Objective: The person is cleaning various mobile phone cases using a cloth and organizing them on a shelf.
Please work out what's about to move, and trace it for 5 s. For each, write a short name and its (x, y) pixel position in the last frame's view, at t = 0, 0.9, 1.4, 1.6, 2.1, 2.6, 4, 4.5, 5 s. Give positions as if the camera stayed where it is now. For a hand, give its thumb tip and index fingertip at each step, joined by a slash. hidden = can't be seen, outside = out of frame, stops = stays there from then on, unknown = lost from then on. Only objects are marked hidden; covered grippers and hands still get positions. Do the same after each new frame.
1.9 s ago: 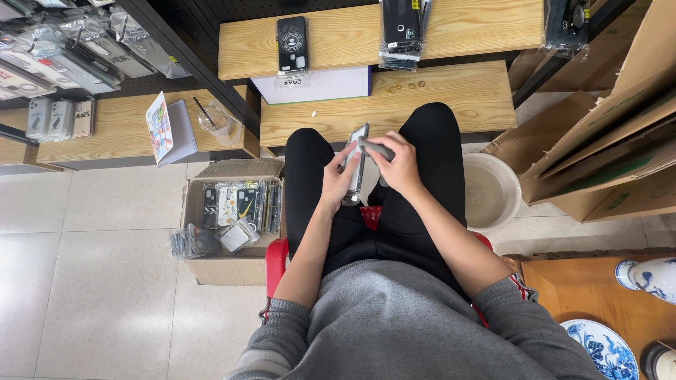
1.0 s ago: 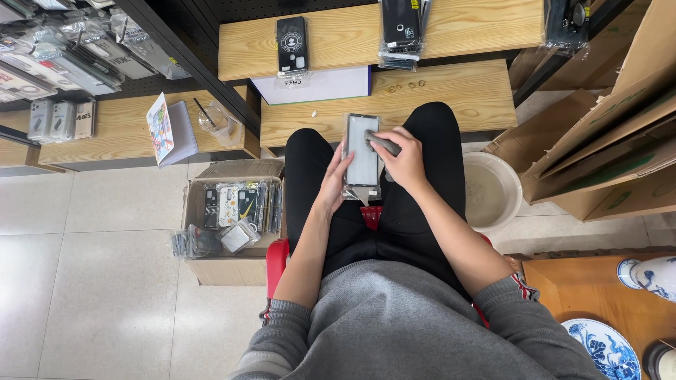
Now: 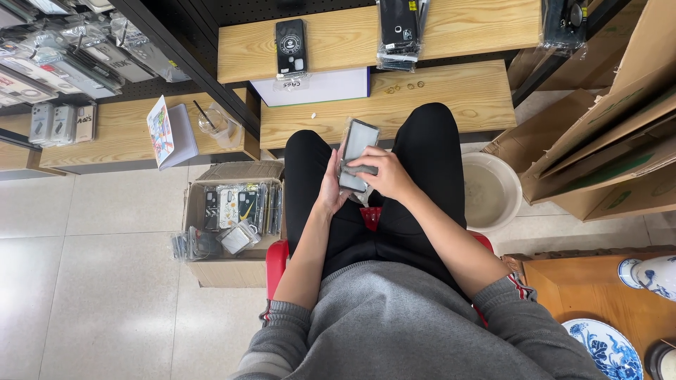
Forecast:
brown phone case in plastic wrap: (357, 156) (355, 155) (355, 155) (364, 160) (369, 164) (365, 166) (359, 158) stops
gray cleaning cloth: (360, 169) (370, 159) (367, 163) (389, 145) (398, 139) (369, 157) (367, 161) (361, 168) (363, 166)
left hand: (336, 147)/(348, 141) (340, 148)/(346, 143) (340, 149)/(349, 150) (358, 150)/(362, 153) (370, 150)/(366, 159) (353, 144)/(358, 152) (335, 150)/(356, 154) (328, 140)/(351, 143) (333, 146)/(356, 147)
right hand: (356, 172)/(349, 166) (365, 161)/(360, 154) (359, 164)/(356, 160) (379, 142)/(381, 135) (385, 132)/(389, 127) (360, 157)/(356, 150) (355, 162)/(353, 154) (350, 171)/(348, 163) (352, 168)/(350, 160)

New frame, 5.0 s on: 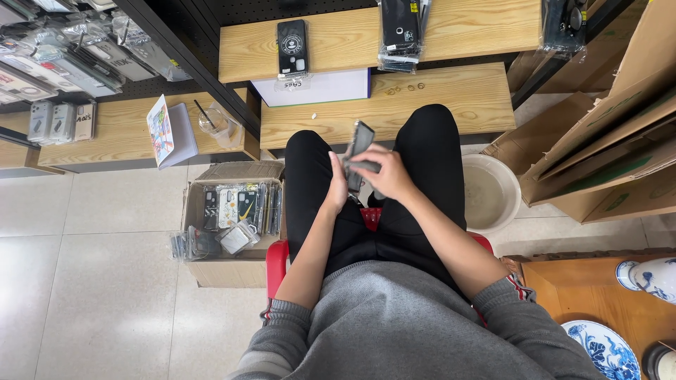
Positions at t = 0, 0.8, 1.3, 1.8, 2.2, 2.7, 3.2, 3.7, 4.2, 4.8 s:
brown phone case in plastic wrap: (358, 156) (358, 157) (355, 155) (333, 146) (350, 151) (358, 155) (352, 153) (353, 159) (362, 173) (363, 172)
gray cleaning cloth: (363, 167) (363, 166) (363, 168) (369, 162) (382, 150) (387, 144) (380, 148) (372, 157) (382, 149) (383, 148)
left hand: (334, 146)/(356, 148) (338, 137)/(350, 144) (338, 139)/(344, 139) (333, 148)/(332, 145) (350, 152)/(350, 147) (356, 155)/(357, 152) (351, 154)/(353, 152) (351, 154)/(348, 138) (355, 152)/(376, 159) (360, 150)/(374, 161)
right hand: (352, 168)/(351, 161) (353, 167)/(350, 160) (351, 170)/(350, 162) (354, 162)/(353, 155) (368, 148)/(369, 143) (375, 138)/(377, 135) (364, 148)/(368, 141) (356, 157)/(358, 148) (368, 146)/(370, 140) (369, 146)/(372, 141)

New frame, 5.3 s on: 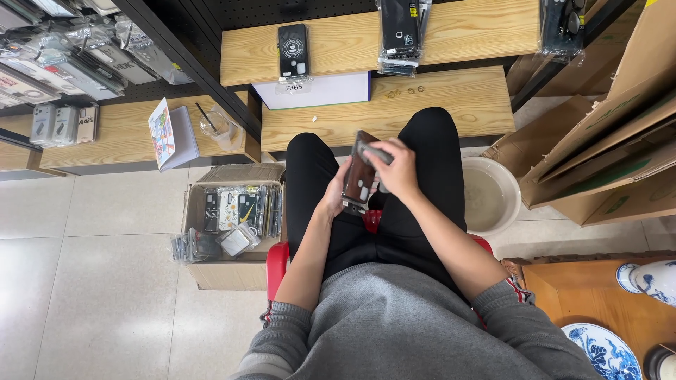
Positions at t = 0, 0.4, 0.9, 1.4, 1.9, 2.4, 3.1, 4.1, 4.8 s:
brown phone case in plastic wrap: (360, 171) (347, 164) (357, 169) (361, 171) (351, 165) (351, 164) (349, 138) (399, 18) (396, 22)
gray cleaning cloth: (378, 155) (362, 172) (380, 155) (386, 150) (369, 163) (373, 160) (382, 152) (379, 153) (377, 155)
left hand: (356, 154)/(372, 163) (332, 151)/(351, 155) (348, 152)/(365, 156) (354, 155)/(369, 162) (340, 150)/(356, 153) (337, 153)/(355, 156) (342, 137)/(349, 136) (400, 34)/(377, 13) (308, 78)/(279, 67)
right hand: (365, 153)/(368, 145) (351, 177)/(349, 169) (366, 154)/(368, 148) (373, 146)/(377, 142) (356, 164)/(356, 157) (359, 160)/(361, 154) (372, 144)/(376, 141) (368, 150)/(371, 149) (365, 154)/(370, 148)

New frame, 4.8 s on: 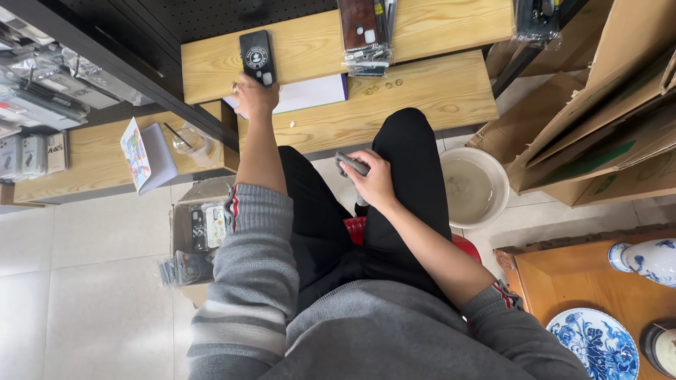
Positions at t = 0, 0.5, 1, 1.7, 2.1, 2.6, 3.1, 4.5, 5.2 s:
black phone case with round white logo: (257, 59) (254, 56) (254, 53) (221, 79) (206, 235) (311, 179) (305, 179) (313, 185) (326, 187)
gray cleaning cloth: (353, 165) (354, 164) (355, 163) (354, 168) (349, 172) (354, 204) (356, 196) (334, 211) (346, 204)
left hand: (277, 86)/(244, 76) (273, 80)/(241, 74) (276, 68)/(250, 66) (186, 66)/(171, 54) (160, 201)/(146, 197) (285, 159)/(296, 152) (273, 166)/(293, 150) (290, 166)/(310, 156) (305, 164)/(322, 157)
right hand: (340, 165)/(345, 158) (344, 164)/(347, 161) (344, 163)/(346, 160) (348, 155)/(348, 155) (343, 163)/(341, 160) (325, 179)/(325, 171) (343, 161)/(343, 158) (321, 204)/(319, 195) (330, 184)/(325, 180)

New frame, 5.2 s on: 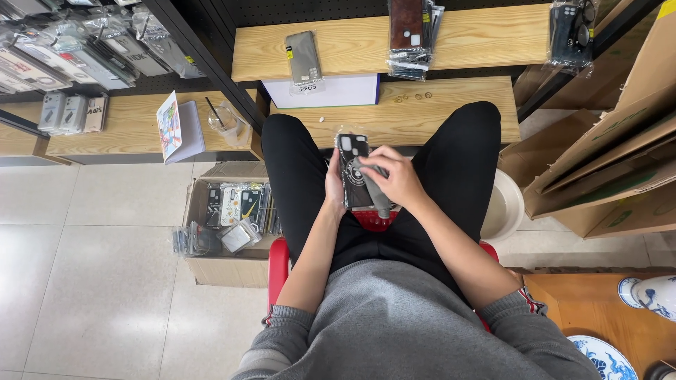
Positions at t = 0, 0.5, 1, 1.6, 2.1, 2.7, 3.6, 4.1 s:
gray cleaning cloth: (375, 188) (379, 183) (370, 197) (372, 193) (379, 186) (381, 183) stops
left hand: (340, 146)/(355, 144) (353, 144)/(376, 153) (339, 145)/(360, 151) (345, 147)/(363, 153) (348, 148)/(366, 157) (351, 144)/(369, 146) (364, 149)/(374, 158) (355, 145)/(369, 152)
right hand: (362, 167)/(359, 161) (372, 159)/(370, 154) (355, 178)/(352, 175) (357, 176)/(355, 173) (365, 165)/(364, 161) (372, 160)/(371, 152) (381, 153)/(382, 147) (376, 155)/(377, 150)

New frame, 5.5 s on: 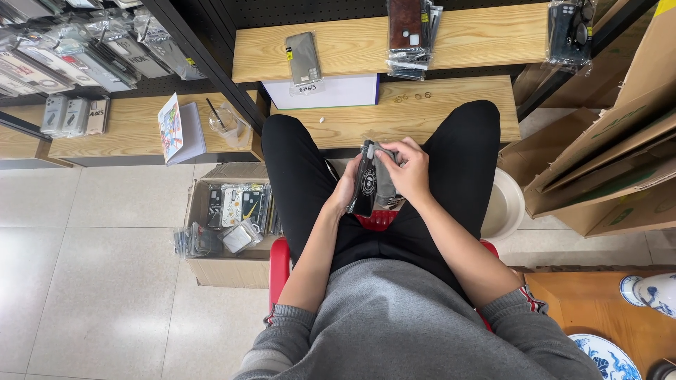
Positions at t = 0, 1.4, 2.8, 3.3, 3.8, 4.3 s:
black phone case with round white logo: (367, 179) (360, 175) (347, 167) (364, 172) (366, 174) (353, 168)
gray cleaning cloth: (386, 176) (377, 187) (372, 189) (386, 179) (387, 176) (372, 189)
left hand: (366, 148)/(373, 147) (350, 146)/(360, 154) (332, 143)/(352, 145) (353, 148)/(362, 152) (358, 146)/(370, 156) (338, 145)/(357, 148)
right hand: (378, 153)/(381, 144) (365, 170)/(363, 162) (361, 177)/(357, 169) (375, 157)/(377, 148) (379, 154)/(381, 145) (362, 174)/(359, 165)

